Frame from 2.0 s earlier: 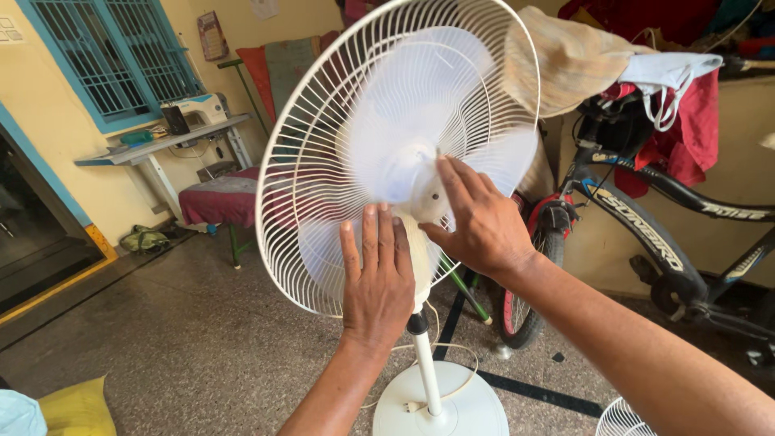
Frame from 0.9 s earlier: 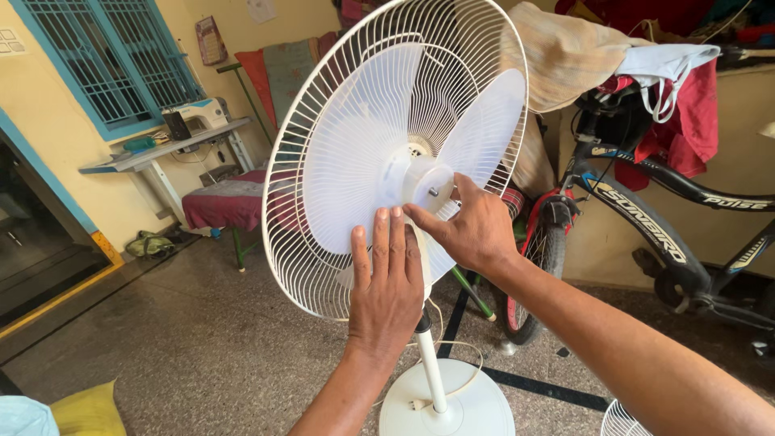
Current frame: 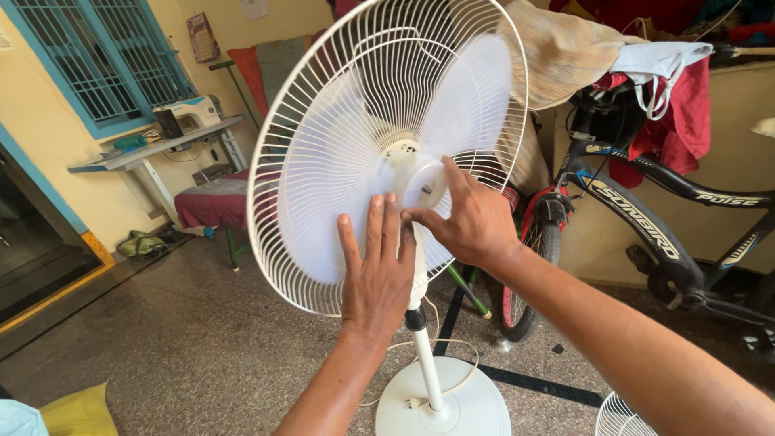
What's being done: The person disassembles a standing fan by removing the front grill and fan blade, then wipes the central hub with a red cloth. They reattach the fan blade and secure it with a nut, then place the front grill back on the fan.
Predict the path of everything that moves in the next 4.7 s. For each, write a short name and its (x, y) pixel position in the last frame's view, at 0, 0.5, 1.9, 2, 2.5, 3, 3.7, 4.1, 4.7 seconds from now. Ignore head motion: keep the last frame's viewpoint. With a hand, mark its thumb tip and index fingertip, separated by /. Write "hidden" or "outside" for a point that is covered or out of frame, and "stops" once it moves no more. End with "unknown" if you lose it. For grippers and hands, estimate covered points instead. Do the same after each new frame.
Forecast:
left hand: (404, 259)/(405, 223) (398, 228)/(405, 195) (414, 224)/(417, 200) (419, 219)/(418, 200) (415, 226)/(416, 200) (415, 229)/(410, 194) (430, 225)/(419, 199) (437, 227)/(428, 197) (482, 242)/(475, 215)
right hand: (406, 216)/(451, 162) (445, 203)/(460, 173) (475, 242)/(466, 192) (479, 249)/(468, 202) (518, 278)/(511, 237) (562, 310)/(552, 269) (576, 324)/(569, 284) (569, 321)/(560, 281) (566, 316)/(559, 276)

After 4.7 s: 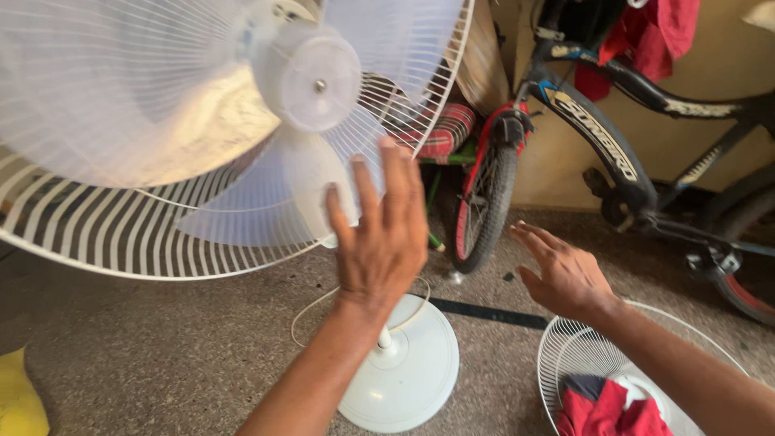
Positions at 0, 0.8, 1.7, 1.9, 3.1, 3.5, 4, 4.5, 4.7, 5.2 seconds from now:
translucent three-blade fan propeller: (312, 79) (312, 79) (312, 79) (312, 79) (312, 79) (312, 79) (312, 79) (312, 79) (187, 51) (164, 54)
white plastic blade nut: hidden hidden outside outside (549, 375) (522, 313) (424, 228) (298, 119) (295, 123) (289, 130)
left hand: (413, 192)/(400, 154) (584, 384)/(594, 343) (542, 435)/(541, 423) (520, 427)/(528, 411) (550, 399)/(549, 361) (523, 307)/(524, 303) (407, 228)/(420, 213) (256, 156)/(251, 111) (238, 111)/(232, 51) (209, 113)/(207, 42)
right hand: (519, 272)/(513, 225) (605, 395)/(606, 351) outside/(570, 425) outside/(556, 411) (548, 395)/(552, 366) (525, 335)/(534, 303) (422, 256)/(435, 211) (298, 159)/(311, 75) (290, 157)/(296, 84) (279, 164)/(307, 103)

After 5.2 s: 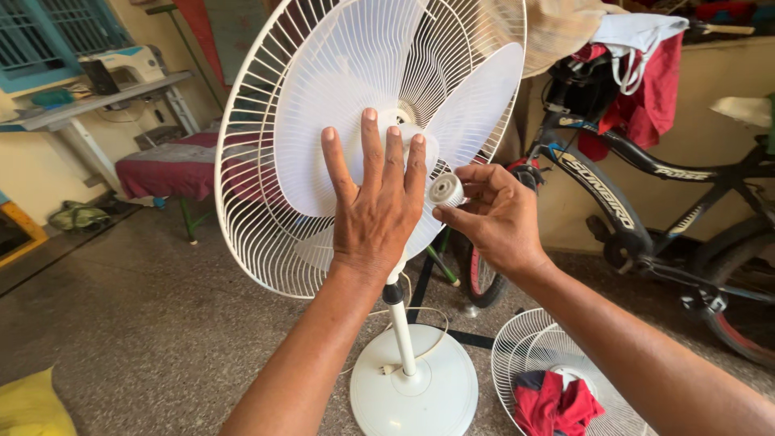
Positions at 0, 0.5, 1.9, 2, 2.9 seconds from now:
white plastic blade nut: (446, 190) (437, 175) (430, 168) (432, 167) (435, 178)
left hand: (407, 179)/(417, 141) (397, 175)/(401, 144) (387, 171)/(380, 151) (387, 173)/(381, 151) (391, 191)/(391, 161)
right hand: (438, 211)/(454, 173) (423, 192)/(448, 169) (428, 192)/(444, 158) (430, 193)/(445, 158) (431, 195)/(443, 171)

